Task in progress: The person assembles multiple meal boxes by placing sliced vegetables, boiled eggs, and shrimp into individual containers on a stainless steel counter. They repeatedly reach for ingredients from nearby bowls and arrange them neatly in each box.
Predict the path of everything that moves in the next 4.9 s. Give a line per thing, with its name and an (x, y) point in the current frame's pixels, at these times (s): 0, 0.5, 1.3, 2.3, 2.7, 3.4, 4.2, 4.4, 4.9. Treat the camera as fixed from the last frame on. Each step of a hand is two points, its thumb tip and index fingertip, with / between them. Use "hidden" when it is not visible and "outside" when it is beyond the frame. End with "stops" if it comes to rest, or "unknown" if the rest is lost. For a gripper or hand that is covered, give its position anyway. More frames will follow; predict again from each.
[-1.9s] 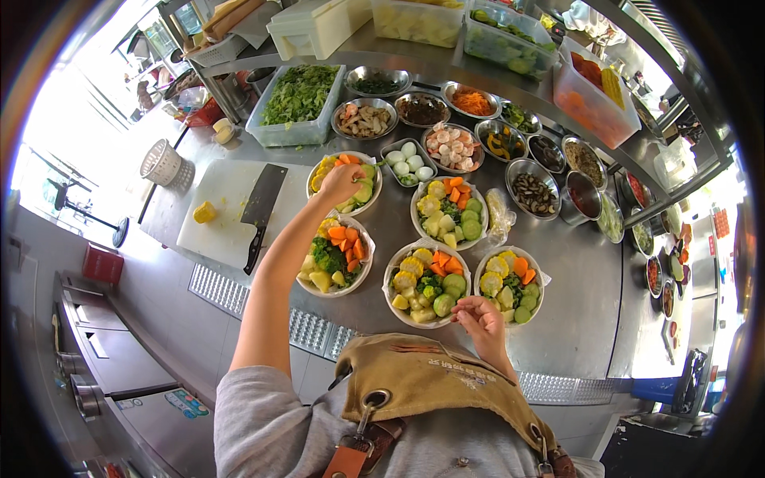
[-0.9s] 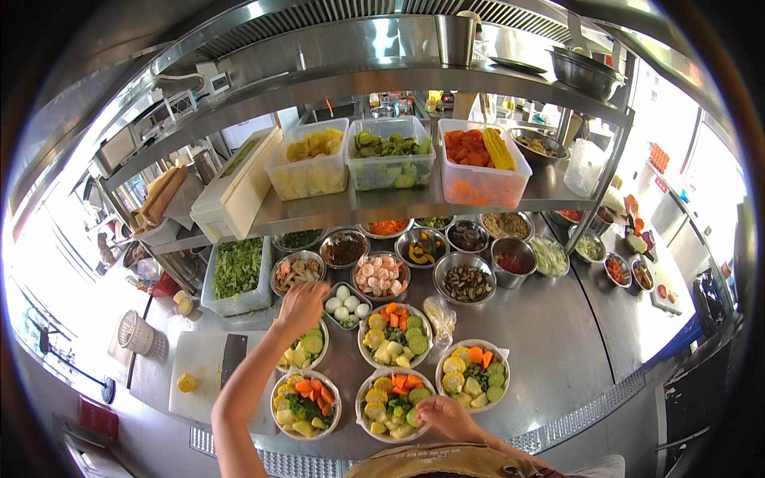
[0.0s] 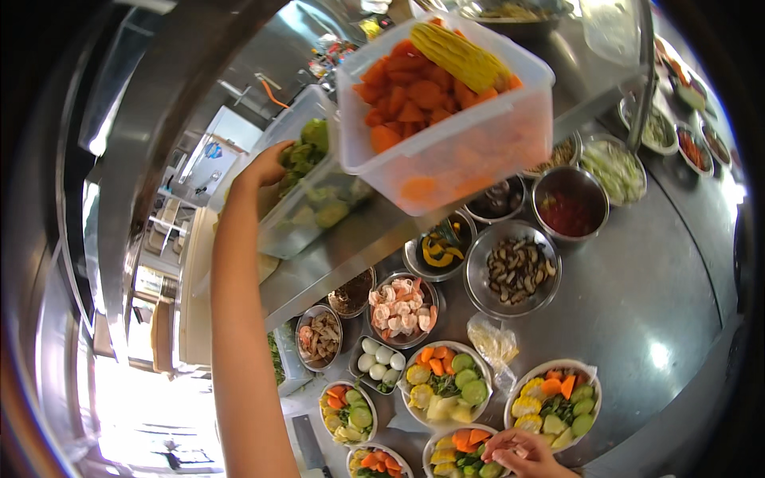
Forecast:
green zucchini slice: hidden hidden hidden hidden hidden outside (402, 469) (400, 469) (395, 473)
left hand: (278, 171)/(294, 142) (272, 169)/(286, 139) (277, 167)/(287, 140) (276, 170)/(282, 158) (253, 191)/(258, 182) outside (398, 468)/(401, 457) (395, 462)/(394, 452) outside
right hand: (494, 456)/(488, 448) (493, 451)/(486, 443) (491, 447)/(486, 441) (493, 447)/(487, 441) (498, 454)/(492, 446) outside outside outside outside

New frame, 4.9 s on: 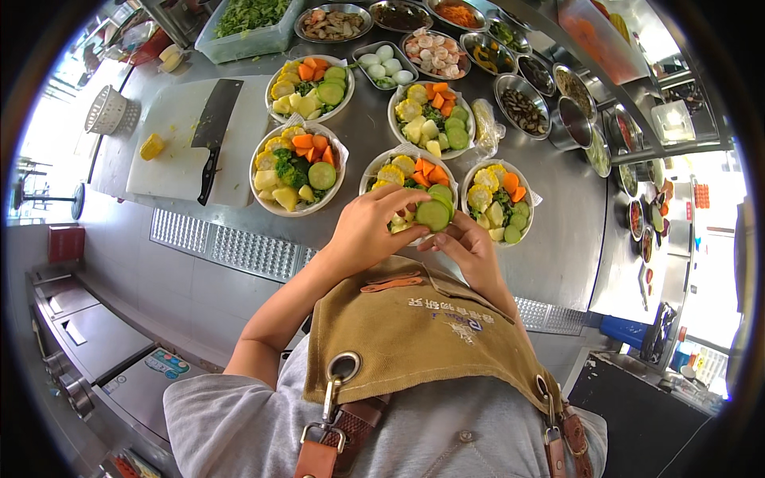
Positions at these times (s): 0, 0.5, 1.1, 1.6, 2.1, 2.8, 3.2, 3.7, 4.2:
green zucchini slice: (429, 215) (416, 231) (320, 187) stops
stacked green zucchini slices: (434, 215) (448, 212) (439, 219) (385, 205) (320, 192) (314, 191) stops
left hand: (421, 230)/(423, 203) (403, 234)/(409, 218) (318, 188)/(324, 177) (307, 197)/(308, 191) (303, 210)/(304, 203) (304, 166)/(308, 155) (379, 25)/(402, 13) outside outside
right hand: (439, 235)/(431, 219) (468, 214)/(444, 214) (458, 218)/(436, 221) (391, 215)/(385, 206) (328, 195)/(336, 186) (337, 209)/(336, 188) (426, 206)/(428, 187) (478, 236)/(477, 225) (508, 234)/(507, 224)

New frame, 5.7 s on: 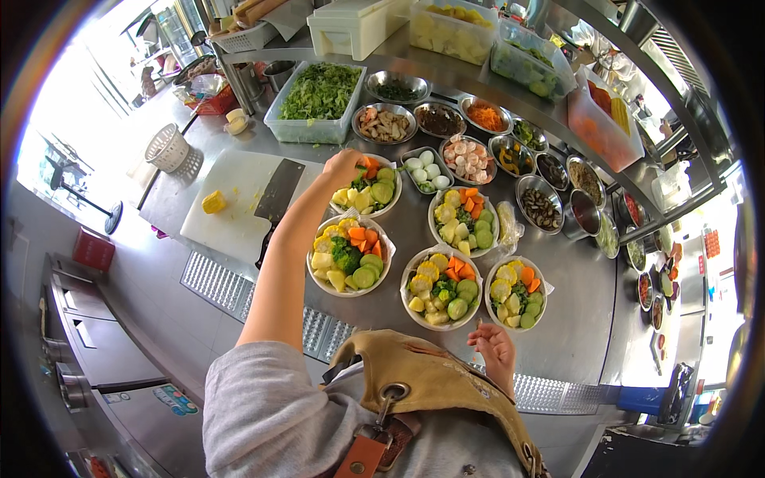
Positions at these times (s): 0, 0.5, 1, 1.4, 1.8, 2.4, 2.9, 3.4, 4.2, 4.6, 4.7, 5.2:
broccoli floret: hidden hidden hidden hidden hidden (527, 59) (508, 71) (350, 178) hidden hidden hidden hidden
left hand: (356, 172)/(362, 165) (350, 183)/(354, 176) (342, 182)/(349, 182) (341, 185)/(348, 187) (451, 116)/(457, 111) (523, 69)/(524, 64) (511, 60)/(513, 57) (335, 179)/(338, 166) (362, 186)/(369, 183) (366, 186)/(371, 183) (363, 188)/(366, 186) (355, 191)/(352, 188)
right hand: (479, 340)/(480, 328) (478, 324)/(476, 312) (478, 326)/(477, 314) (477, 327)/(476, 315) (467, 320)/(465, 309) (481, 310)/(480, 301) (485, 313)/(485, 304) (481, 321)/(479, 309) (470, 324)/(470, 312) (465, 313)/(463, 304) (467, 314)/(465, 304) (470, 318)/(468, 308)

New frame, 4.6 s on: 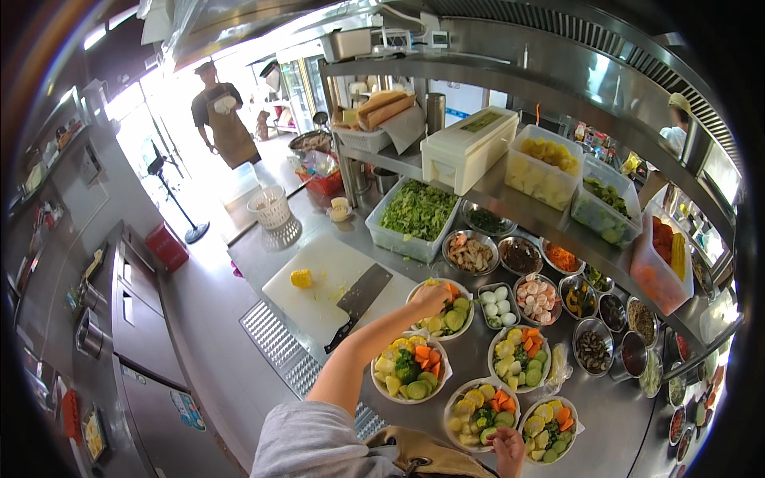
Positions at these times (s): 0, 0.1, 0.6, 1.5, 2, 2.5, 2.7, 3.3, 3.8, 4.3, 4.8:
broccoli floret: hidden hidden hidden hidden hidden (617, 207) (503, 256) (449, 306) (442, 307) stops
left hand: (441, 306)/(447, 305) (438, 307)/(441, 306) (430, 308)/(429, 304) (610, 225)/(597, 209) (612, 233)/(608, 218) (607, 198)/(607, 194) (489, 257)/(491, 246) (439, 305)/(448, 300) (427, 303)/(441, 300) (424, 305)/(431, 302) (427, 298)/(427, 299)
right hand: (495, 439)/(497, 431) (497, 440)/(498, 432) (498, 445)/(500, 435) (514, 438)/(513, 430) (516, 440)/(517, 431) (522, 444)/(523, 436) (514, 448)/(514, 439) (504, 456)/(505, 445) (499, 451)/(500, 440) stops

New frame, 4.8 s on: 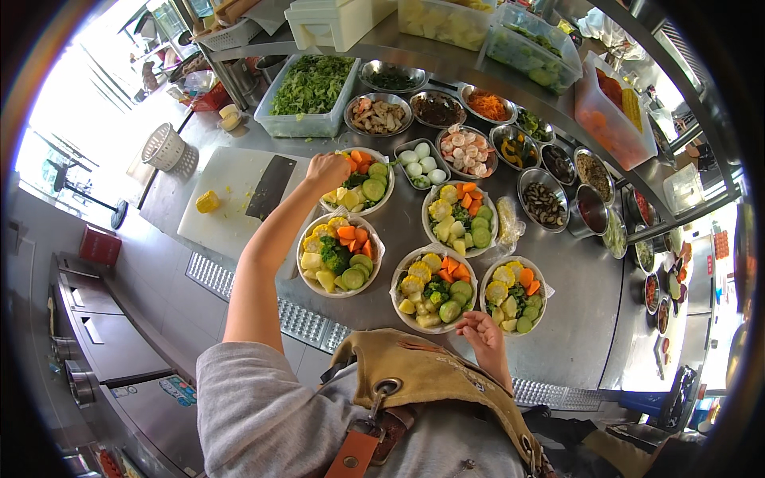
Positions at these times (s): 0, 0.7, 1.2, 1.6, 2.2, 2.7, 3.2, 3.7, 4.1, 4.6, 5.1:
broccoli floret: hidden hidden hidden hidden (549, 25) (385, 113) (347, 170) (351, 179) stops
left hand: (342, 175)/(343, 176) (344, 180)/(343, 169) (498, 89)/(509, 85) (524, 53)/(530, 45) (547, 34)/(544, 27) (381, 112)/(389, 103) (348, 178)/(354, 173) (342, 184)/(347, 180) (338, 185)/(348, 182) (349, 201)/(352, 185) (354, 192)/(351, 175)

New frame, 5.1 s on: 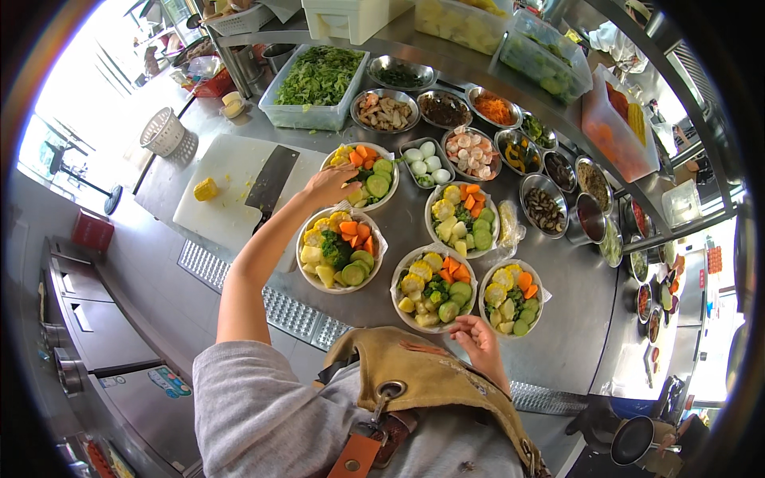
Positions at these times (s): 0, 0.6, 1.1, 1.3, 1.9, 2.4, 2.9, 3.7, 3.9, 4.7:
broccoli floret: hidden hidden hidden hidden hidden hidden (552, 52) (467, 206) (462, 209) (460, 208)
left hand: (357, 187)/(354, 170) (356, 184)/(350, 165) (394, 219)/(395, 210) (415, 231)/(409, 225) (553, 59)/(548, 47) (534, 70)/(533, 54) (553, 63)/(554, 53) (462, 211)/(470, 202) (454, 208)/(463, 201) (457, 204)/(459, 199)
right hand: (458, 334)/(456, 320) (456, 335)/(455, 321) (452, 338)/(452, 326) (453, 339)/(452, 326) (460, 328)/(457, 317) (479, 317)/(473, 306) (480, 319)/(475, 307) (477, 343)/(476, 331) (478, 344)/(478, 332) (462, 341)/(461, 329)

